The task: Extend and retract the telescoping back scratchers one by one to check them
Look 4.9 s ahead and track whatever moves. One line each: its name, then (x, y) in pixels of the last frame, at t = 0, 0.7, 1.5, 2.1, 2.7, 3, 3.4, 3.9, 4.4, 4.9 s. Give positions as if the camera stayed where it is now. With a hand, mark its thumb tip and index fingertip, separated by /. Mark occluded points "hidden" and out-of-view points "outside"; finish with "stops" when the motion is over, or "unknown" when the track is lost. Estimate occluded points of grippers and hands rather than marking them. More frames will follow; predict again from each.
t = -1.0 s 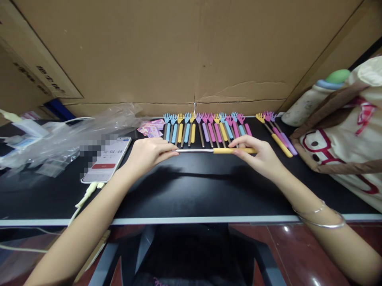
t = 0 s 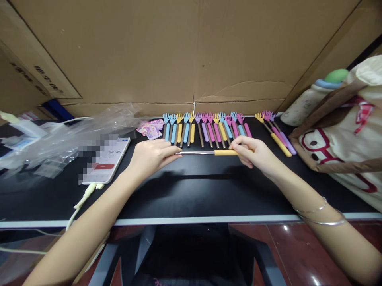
right hand: (231, 145)/(233, 150) (230, 152)/(226, 153) (230, 147)/(226, 152) (239, 144)/(237, 142) (230, 148)/(233, 147) (230, 148)/(234, 149) (230, 149)/(233, 150) (228, 155)/(232, 154) (228, 155)/(231, 152) (228, 153)/(229, 152)

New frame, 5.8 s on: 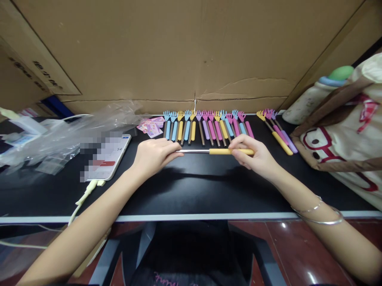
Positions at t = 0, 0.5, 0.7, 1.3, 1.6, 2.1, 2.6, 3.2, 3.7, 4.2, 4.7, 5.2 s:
yellow telescoping back scratcher: (205, 151) (205, 152) (205, 151) (204, 151) (203, 148) (203, 149) (202, 151) (201, 152) (200, 152) (200, 150) (204, 145) (203, 143)
left hand: (183, 152)/(176, 152) (184, 153)/(176, 152) (185, 153)/(176, 151) (186, 152)/(176, 151) (184, 149)/(176, 148) (183, 150)/(178, 149) (184, 152)/(177, 150) (184, 152)/(176, 150) (184, 152)/(177, 151) (184, 149)/(179, 147) (179, 145)/(176, 144) (179, 144)/(179, 142)
right hand: (230, 151)/(232, 150) (229, 152)/(230, 153) (230, 150)/(228, 148) (229, 146)/(229, 147) (232, 144)/(230, 142) (231, 149)/(229, 147) (229, 150)/(227, 149) (228, 149)/(226, 151) (226, 148)/(225, 151) (222, 156)/(224, 153) (232, 148)/(229, 142) (236, 145)/(231, 142)

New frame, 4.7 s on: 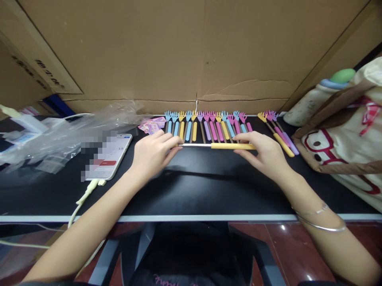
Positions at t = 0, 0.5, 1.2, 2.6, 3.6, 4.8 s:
left hand: (180, 145)/(178, 145) (180, 145)/(180, 142) (181, 147)/(181, 145) (185, 150)/(184, 147) (188, 155)/(186, 151) (186, 154)/(187, 149)
right hand: (234, 149)/(231, 143) (237, 146)/(233, 143) (237, 145)/(233, 149) (232, 146)/(231, 155) (229, 152)/(231, 152) (227, 154)/(232, 156)

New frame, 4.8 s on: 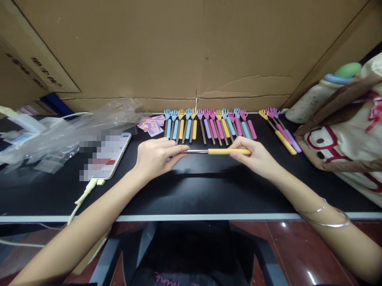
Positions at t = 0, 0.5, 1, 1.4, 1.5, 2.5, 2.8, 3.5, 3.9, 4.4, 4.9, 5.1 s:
yellow telescoping back scratcher: (204, 151) (203, 152) (202, 148) (201, 148) (202, 147) (200, 149) (200, 150) (198, 151) (199, 149) (199, 150) (199, 150) (196, 148)
right hand: (228, 152)/(233, 154) (227, 152)/(232, 155) (226, 151)/(228, 151) (227, 151)/(227, 150) (227, 150)/(228, 149) (227, 150)/(225, 155) (227, 151)/(225, 156) (225, 151)/(225, 163) (226, 150)/(227, 155) (226, 152)/(227, 153) (228, 150)/(229, 149) (229, 147)/(230, 149)

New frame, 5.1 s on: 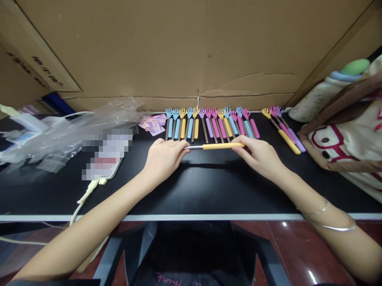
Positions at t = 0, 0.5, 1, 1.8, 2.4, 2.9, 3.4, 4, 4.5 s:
right hand: (233, 146)/(233, 148) (231, 150)/(230, 158) (232, 152)/(230, 162) (228, 153)/(230, 164) (228, 154)/(228, 165) (233, 149)/(231, 155) (231, 151)/(238, 160) (231, 149)/(237, 158) (235, 144)/(237, 153)

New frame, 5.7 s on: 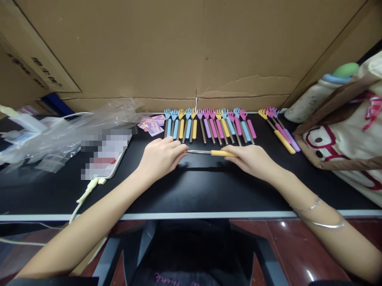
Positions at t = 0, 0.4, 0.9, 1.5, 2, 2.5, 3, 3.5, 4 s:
left hand: (187, 152)/(183, 152) (188, 152)/(183, 152) (194, 157)/(188, 156) (184, 158)/(184, 153) (181, 158)/(182, 153) (177, 162)/(178, 152) stops
right hand: (225, 156)/(222, 153) (225, 157)/(225, 157) (217, 156)/(218, 155) (224, 159)/(225, 155) (228, 157)/(224, 156) (237, 158)/(238, 157) stops

